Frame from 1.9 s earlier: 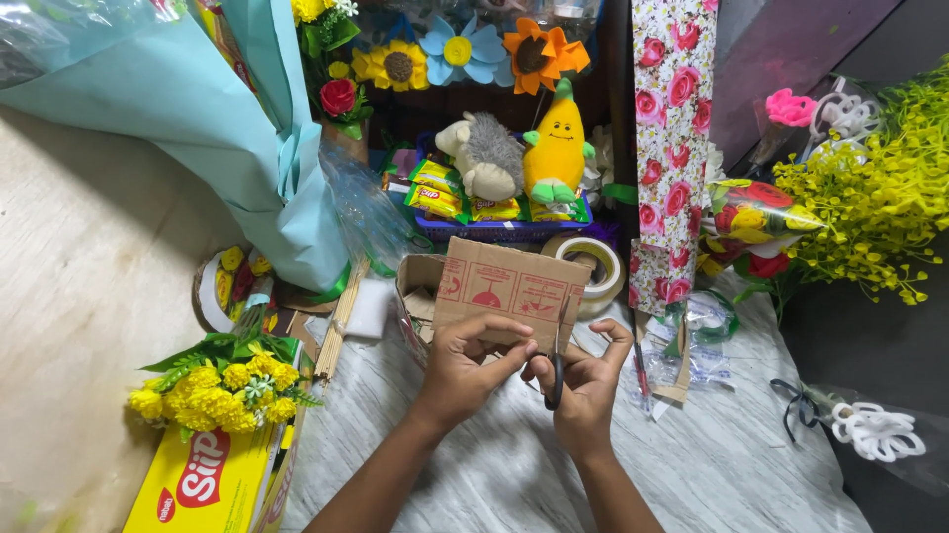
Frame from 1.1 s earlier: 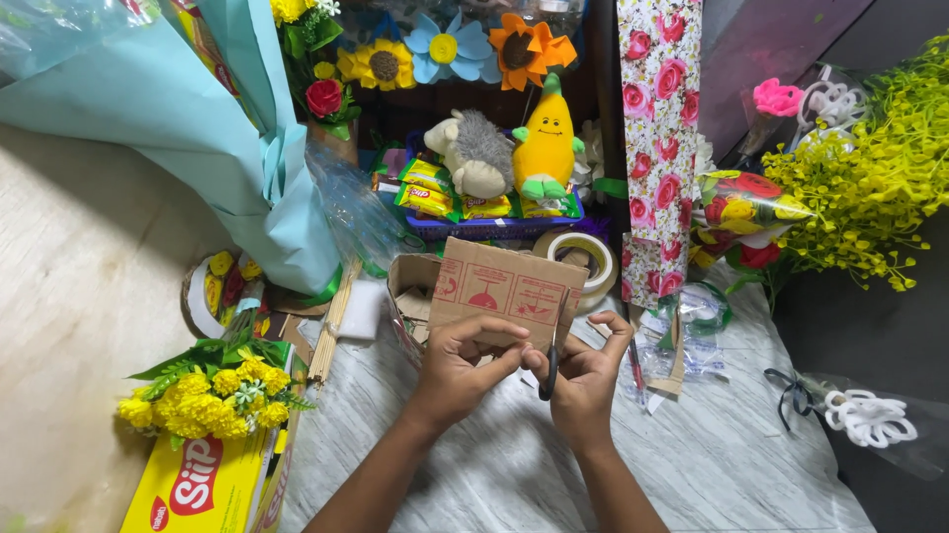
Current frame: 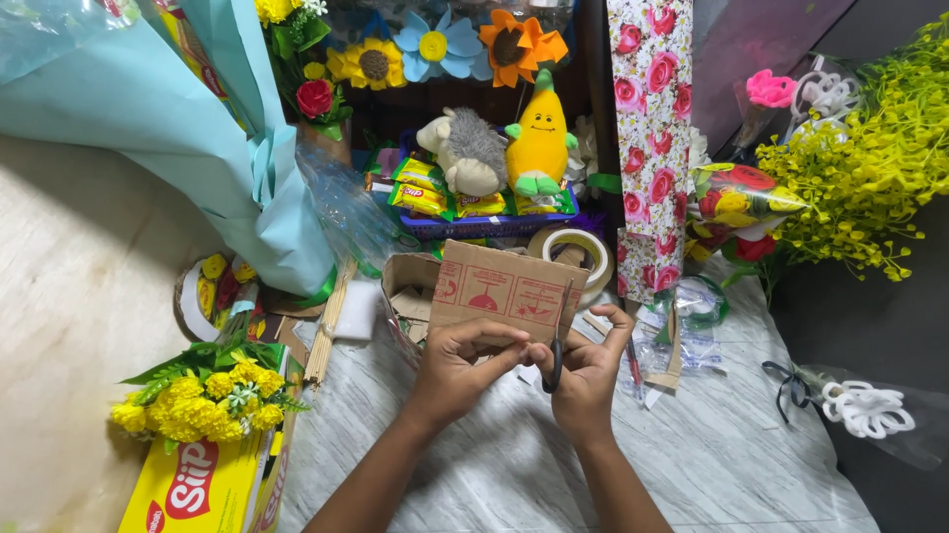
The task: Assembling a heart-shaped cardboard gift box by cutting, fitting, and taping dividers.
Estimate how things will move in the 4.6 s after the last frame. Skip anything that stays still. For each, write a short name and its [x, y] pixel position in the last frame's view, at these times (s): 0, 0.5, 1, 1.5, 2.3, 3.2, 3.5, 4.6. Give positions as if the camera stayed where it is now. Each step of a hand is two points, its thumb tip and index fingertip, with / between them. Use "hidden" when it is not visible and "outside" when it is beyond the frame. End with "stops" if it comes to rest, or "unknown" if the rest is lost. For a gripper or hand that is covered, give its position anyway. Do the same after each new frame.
rectangular cardboard piece with red print: [506, 295] [511, 297] [516, 300] [518, 300] [519, 305] [520, 304] [519, 304] [471, 280]
black-handled scissors: [556, 343] [561, 342] [568, 340] [571, 336] [578, 337] [581, 333] [580, 330] [574, 353]
left hand: [529, 352]/[527, 340] [526, 351]/[532, 337] [531, 353]/[536, 338] [533, 355]/[539, 339] [535, 360]/[544, 345] [536, 358]/[546, 344] [535, 356]/[543, 342] [505, 328]/[501, 310]
right hand: [537, 343]/[588, 321] [541, 344]/[596, 317] [543, 346]/[601, 312] [548, 339]/[606, 308] [552, 343]/[614, 301] [560, 332]/[617, 300] [556, 329]/[618, 297] [597, 353]/[604, 353]

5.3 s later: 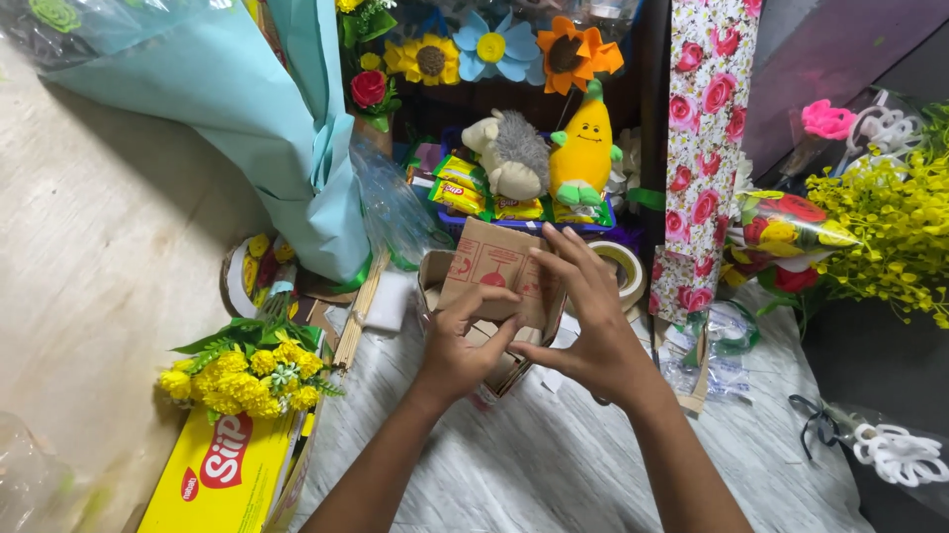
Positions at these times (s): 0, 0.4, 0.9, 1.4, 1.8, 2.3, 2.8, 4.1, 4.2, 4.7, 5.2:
rectangular cardboard piece with red print: [498, 274] [513, 261] [500, 277] [478, 304] [475, 320] [475, 322] [475, 323] [483, 284] [481, 285] [480, 299] [476, 322]
black-handled scissors: [596, 361] [579, 350] stops
left hand: [520, 317]/[520, 295] [463, 283]/[400, 222] [464, 287]/[441, 237] [387, 262]/[392, 238] [413, 265]/[418, 250] [419, 271]/[424, 255] [419, 270]/[423, 256] [451, 281]/[453, 257] [440, 278]/[443, 250] [418, 271]/[438, 240] [419, 268]/[440, 243]
right hand: [508, 347]/[529, 249] [534, 326]/[531, 231] [510, 338]/[499, 270] [487, 356]/[476, 292] [490, 366]/[484, 305] [482, 335]/[479, 320] [497, 346]/[499, 315] [495, 326]/[467, 243] [483, 339]/[469, 241] [494, 348]/[490, 280] [490, 363]/[481, 306]

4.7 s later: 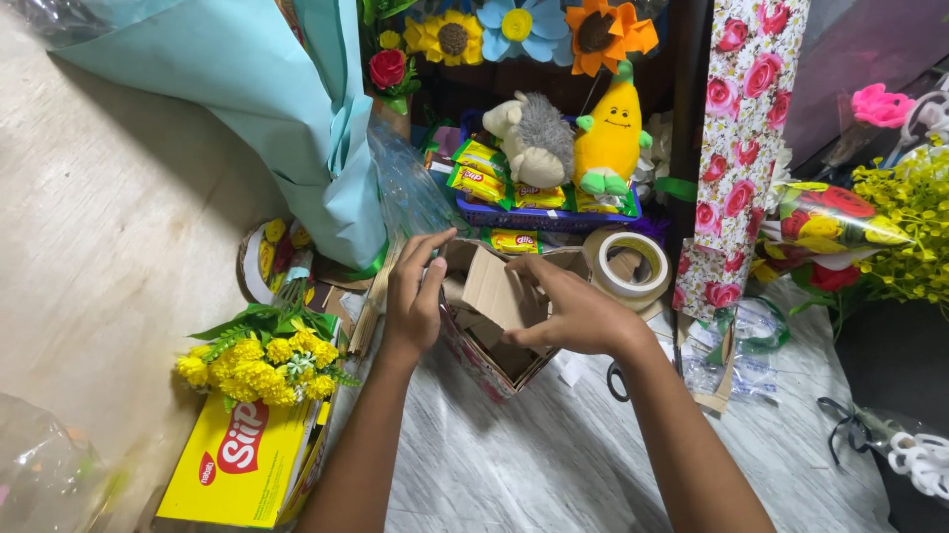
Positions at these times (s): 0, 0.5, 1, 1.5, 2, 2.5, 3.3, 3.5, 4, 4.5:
rectangular cardboard piece with red print: [500, 292] [493, 314] [498, 316] [497, 316] [496, 316] [511, 315] stops
right hand: [513, 343]/[510, 272] [507, 356]/[499, 297] [529, 325]/[522, 295] [514, 337]/[500, 305] [516, 327]/[503, 309] [575, 272]/[576, 261] [558, 349]/[559, 310] [557, 356]/[572, 279] [570, 337]/[601, 268] [577, 299]/[611, 267]

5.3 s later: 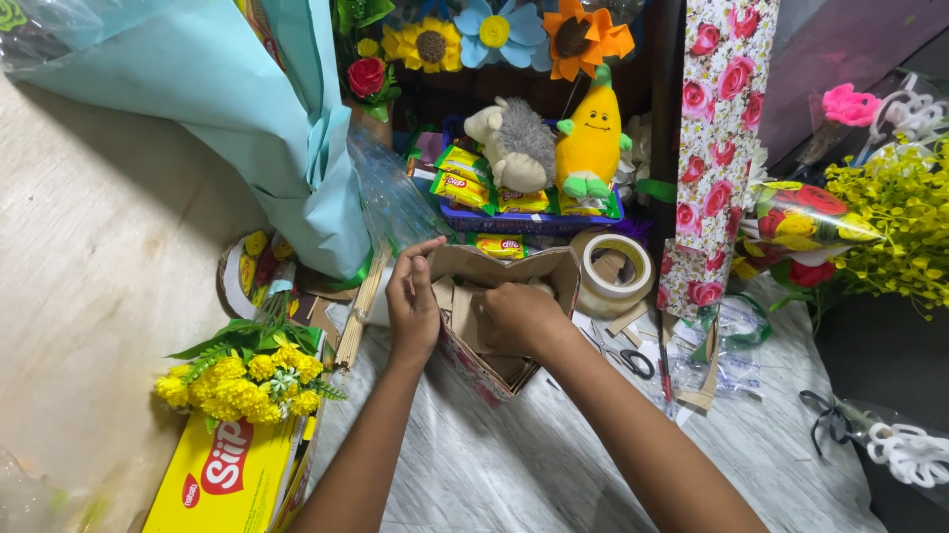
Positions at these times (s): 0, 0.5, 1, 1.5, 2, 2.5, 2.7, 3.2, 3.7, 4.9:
white tape roll: [615, 266] [615, 266] [621, 273] [647, 273] [554, 316] [542, 315] [543, 315] [545, 310] [549, 309] [611, 284]
left hand: [414, 257]/[438, 243] [415, 254]/[442, 241] [458, 285]/[479, 257] [484, 300]/[490, 259] [506, 318]/[512, 254] [502, 317]/[519, 283] [502, 317]/[515, 286] [504, 315]/[507, 285] [496, 308]/[496, 255] [453, 317]/[502, 273]
right hand: [494, 337]/[497, 320] [520, 287]/[519, 280] [608, 304]/[611, 287] [622, 310]/[628, 308] [553, 370]/[544, 375] [551, 370]/[550, 376] [553, 363]/[553, 371] [553, 359]/[545, 366] [557, 357]/[548, 368] [644, 285]/[647, 273]

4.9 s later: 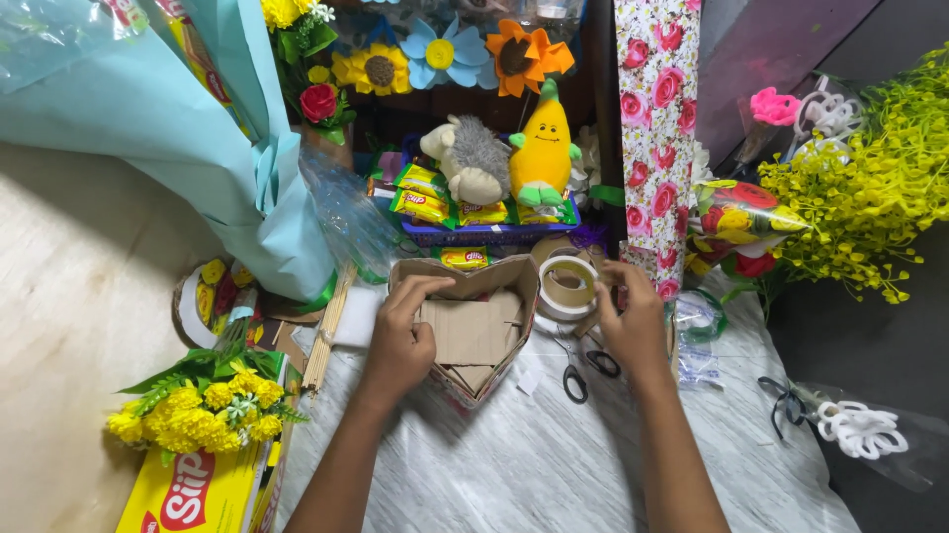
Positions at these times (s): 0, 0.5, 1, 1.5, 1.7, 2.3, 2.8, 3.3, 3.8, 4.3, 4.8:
small pointed cardboard scrap: hidden hidden hidden hidden hidden [582, 233] [515, 242] [443, 280] [439, 280] [429, 281] [423, 277]
left hand: [411, 329]/[456, 283] [413, 327]/[459, 283] [410, 326]/[458, 283] [412, 326]/[460, 285] [412, 325]/[459, 284] [411, 325]/[459, 287] [429, 307]/[439, 255] [416, 284]/[418, 263] [419, 284]/[425, 266] [405, 280]/[400, 253] [398, 280]/[400, 271]
right hand: [599, 286]/[601, 274] [600, 259]/[578, 251] [606, 256]/[581, 237] [593, 259]/[580, 244] [594, 256]/[581, 246] [604, 240]/[602, 241] [548, 253]/[537, 238] [472, 303]/[458, 271] [461, 313]/[452, 277] [436, 307]/[428, 269] [455, 287]/[463, 275]

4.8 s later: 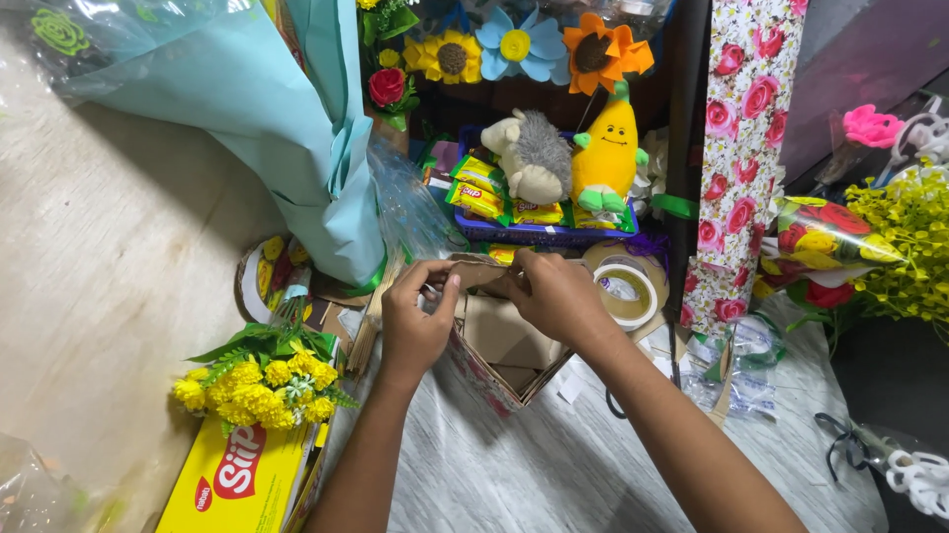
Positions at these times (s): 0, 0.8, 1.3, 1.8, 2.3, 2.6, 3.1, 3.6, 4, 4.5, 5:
rectangular cardboard piece with red print: [509, 333] [511, 330] [513, 280] [640, 375] [611, 392] stops
small pointed cardboard scrap: [477, 275] [459, 264] [449, 253] [462, 259] [478, 271] [479, 282] [475, 300] [465, 301] stops
left hand: [455, 276]/[457, 267] [444, 274]/[442, 259] [432, 271]/[419, 238] [448, 274]/[442, 245] [464, 282]/[468, 259] [463, 283]/[477, 263] [445, 289]/[455, 260] [446, 292]/[460, 268] stops
right hand: [508, 288]/[516, 276] [507, 369]/[466, 300] [513, 330]/[492, 233] [629, 411]/[609, 306] [551, 333]/[541, 284] [502, 300]/[485, 270] [501, 315]/[496, 304] [487, 309]/[483, 300] [492, 308]/[491, 309] [487, 308]/[486, 313] [494, 315]/[498, 318]

